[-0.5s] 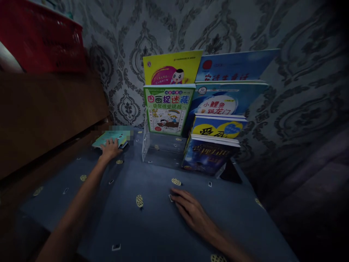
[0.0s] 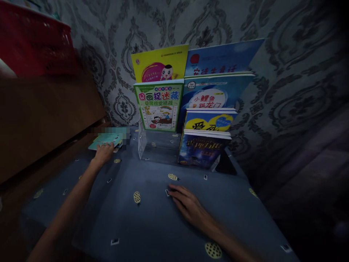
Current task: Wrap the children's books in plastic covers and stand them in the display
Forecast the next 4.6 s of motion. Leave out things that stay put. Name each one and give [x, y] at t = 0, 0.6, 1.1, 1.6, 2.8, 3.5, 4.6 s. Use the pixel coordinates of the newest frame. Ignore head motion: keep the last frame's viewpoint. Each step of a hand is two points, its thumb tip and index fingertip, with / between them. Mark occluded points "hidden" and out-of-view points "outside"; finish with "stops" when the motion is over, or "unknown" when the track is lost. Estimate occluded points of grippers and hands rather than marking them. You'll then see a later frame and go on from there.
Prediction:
teal paperback book: [108, 140] [119, 185] [129, 197] [170, 218] [199, 231] [198, 232] [200, 223]
left hand: [111, 149]/[113, 145] [135, 198]/[133, 205] [125, 174]/[123, 166] [162, 184]/[164, 176] [183, 203]/[183, 183] outside/[184, 232] [203, 206]/[204, 189]
right hand: [175, 198]/[167, 193] [174, 198]/[166, 194] [173, 205]/[165, 200] [166, 228]/[159, 219] [201, 208]/[199, 188] [207, 211]/[198, 193] outside/[220, 259]

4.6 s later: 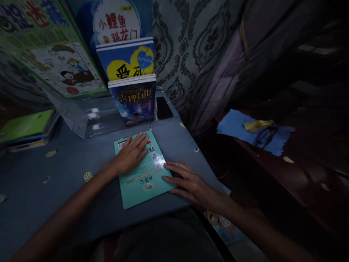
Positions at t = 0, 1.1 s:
left hand: [148, 151]/[149, 138] [163, 186]/[176, 181]
right hand: [170, 190]/[161, 179] [170, 189]/[170, 154]

